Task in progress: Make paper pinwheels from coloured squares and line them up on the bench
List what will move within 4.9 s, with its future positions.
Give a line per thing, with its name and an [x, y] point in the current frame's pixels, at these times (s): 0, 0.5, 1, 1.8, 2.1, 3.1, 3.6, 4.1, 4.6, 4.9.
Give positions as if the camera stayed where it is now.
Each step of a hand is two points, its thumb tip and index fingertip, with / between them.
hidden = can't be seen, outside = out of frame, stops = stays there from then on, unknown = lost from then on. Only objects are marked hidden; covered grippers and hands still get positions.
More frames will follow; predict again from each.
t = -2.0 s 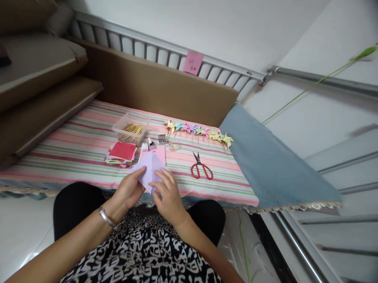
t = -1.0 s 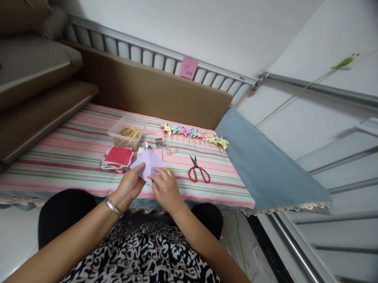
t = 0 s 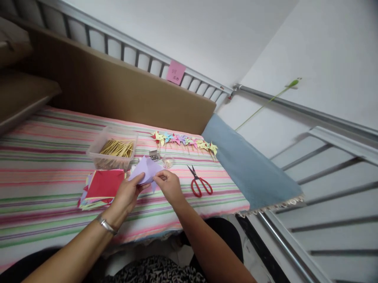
lavender paper pinwheel: [147, 171] [149, 172] [150, 172] [152, 183] [152, 181] [147, 178] [149, 178] [149, 179] [150, 179] [154, 182]
left hand: [147, 173]/[147, 170] [151, 174]/[149, 170] [152, 177]/[150, 172] [155, 187]/[151, 177] [155, 185]/[150, 175] [149, 177]/[147, 175] [152, 181]/[150, 178] [154, 182]/[153, 179] [155, 184]/[154, 180] [156, 186]/[155, 184]
right hand: [154, 177]/[155, 179] [153, 177]/[153, 179] [154, 179]/[154, 180] [154, 185]/[157, 168] [153, 184]/[157, 168] [164, 193]/[158, 182] [153, 188]/[151, 188] [152, 184]/[153, 185] [154, 183]/[154, 184] [161, 177]/[168, 162]

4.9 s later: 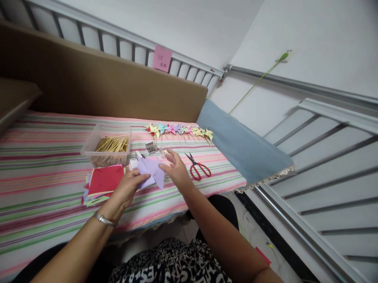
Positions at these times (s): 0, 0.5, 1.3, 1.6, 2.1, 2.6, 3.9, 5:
lavender paper pinwheel: [151, 171] [157, 181] [157, 177] [157, 173] [150, 172] [151, 173] [147, 171] [146, 172]
left hand: [153, 175]/[152, 173] [157, 185]/[154, 185] [158, 184]/[154, 176] [155, 174]/[154, 169] [152, 172]/[150, 172] [153, 173]/[152, 173] [150, 174]/[148, 172] [150, 173]/[148, 172]
right hand: [158, 166]/[163, 151] [157, 183]/[151, 170] [158, 182]/[152, 172] [158, 172]/[159, 163] [152, 171]/[154, 163] [151, 169]/[154, 162] [151, 178]/[150, 178] [151, 174]/[151, 175]

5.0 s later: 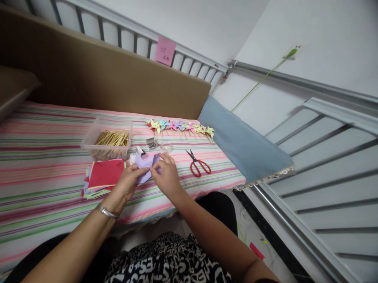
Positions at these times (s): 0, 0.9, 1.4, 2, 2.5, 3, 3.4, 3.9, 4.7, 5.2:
lavender paper pinwheel: [147, 167] [154, 174] [158, 169] [151, 168] [147, 169] [147, 170] [147, 171] [149, 170] [149, 170] [144, 165]
left hand: [152, 168]/[149, 167] [156, 173]/[153, 172] [157, 171]/[157, 167] [153, 168]/[151, 164] [150, 168]/[147, 162] [153, 170]/[150, 164] [153, 170]/[151, 164] [155, 171]/[154, 165] [154, 171]/[153, 168] [146, 165]/[144, 164]
right hand: [152, 169]/[153, 170] [158, 176]/[151, 163] [160, 167]/[160, 156] [151, 166]/[153, 156] [160, 179]/[153, 177] [151, 172]/[152, 173] [153, 171]/[153, 173] [155, 170]/[155, 172] [152, 173]/[156, 173] [152, 168]/[152, 167]

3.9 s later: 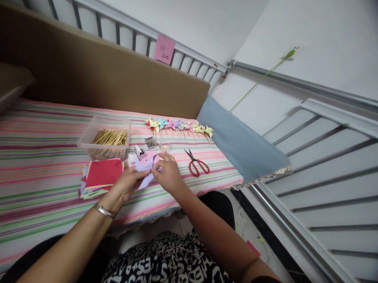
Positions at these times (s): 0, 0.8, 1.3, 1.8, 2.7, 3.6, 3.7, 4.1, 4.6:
lavender paper pinwheel: [147, 170] [147, 169] [142, 164] [97, 144] [107, 147] [109, 148] [109, 148] [109, 148] [114, 150]
left hand: [153, 170]/[152, 165] [152, 170]/[151, 167] [145, 165]/[143, 163] [100, 145]/[93, 143] [111, 147]/[108, 145] [112, 147]/[107, 146] [112, 148]/[108, 145] [113, 148]/[109, 143] [117, 150]/[114, 147]
right hand: [154, 170]/[153, 172] [150, 172]/[154, 172] [150, 167]/[150, 166] [148, 154]/[145, 154] [146, 160]/[145, 161] [146, 162]/[143, 161] [146, 161]/[144, 161] [146, 160]/[142, 158] [152, 160]/[147, 160]

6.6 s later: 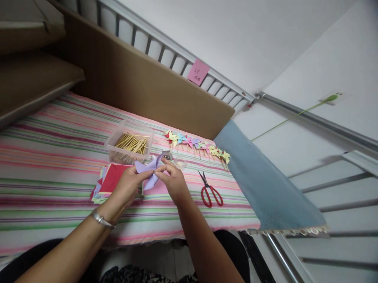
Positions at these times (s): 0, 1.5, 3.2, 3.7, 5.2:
lavender paper pinwheel: [151, 171] [155, 175] [90, 135] [110, 145] [156, 181]
thin wooden stick: hidden hidden hidden [125, 125] [157, 172]
left hand: [156, 170]/[156, 166] [160, 175]/[160, 171] [95, 135]/[92, 135] [116, 145]/[116, 141] [148, 178]/[154, 176]
right hand: [156, 173]/[155, 172] [158, 174]/[161, 175] [113, 137]/[113, 139] [128, 128]/[125, 129] [164, 178]/[160, 174]

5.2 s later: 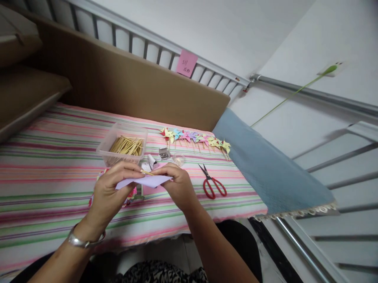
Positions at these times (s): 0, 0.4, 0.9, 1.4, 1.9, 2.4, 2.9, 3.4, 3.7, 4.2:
lavender paper pinwheel: [146, 181] [148, 183] [152, 185] [159, 193] [157, 191] [158, 182] stops
thin wooden stick: [148, 172] [149, 170] [174, 165] [183, 159] [181, 159] [188, 164] [187, 160] [183, 162] [190, 175] [193, 185]
left hand: [139, 179]/[144, 177] [140, 180]/[147, 179] [143, 183]/[149, 182] [150, 188]/[157, 190] [151, 188]/[155, 189] [161, 181]/[158, 181] [159, 178]/[159, 178] [159, 186]/[161, 186] [154, 191]/[160, 185] [155, 191]/[160, 183]
right hand: [155, 177]/[150, 174] [155, 174]/[151, 172] [172, 156]/[172, 150] [190, 147]/[194, 140] [187, 148]/[190, 140] [187, 156]/[187, 153] [187, 164]/[187, 161] [184, 166]/[184, 164] [191, 180]/[191, 178] [194, 190]/[193, 188]

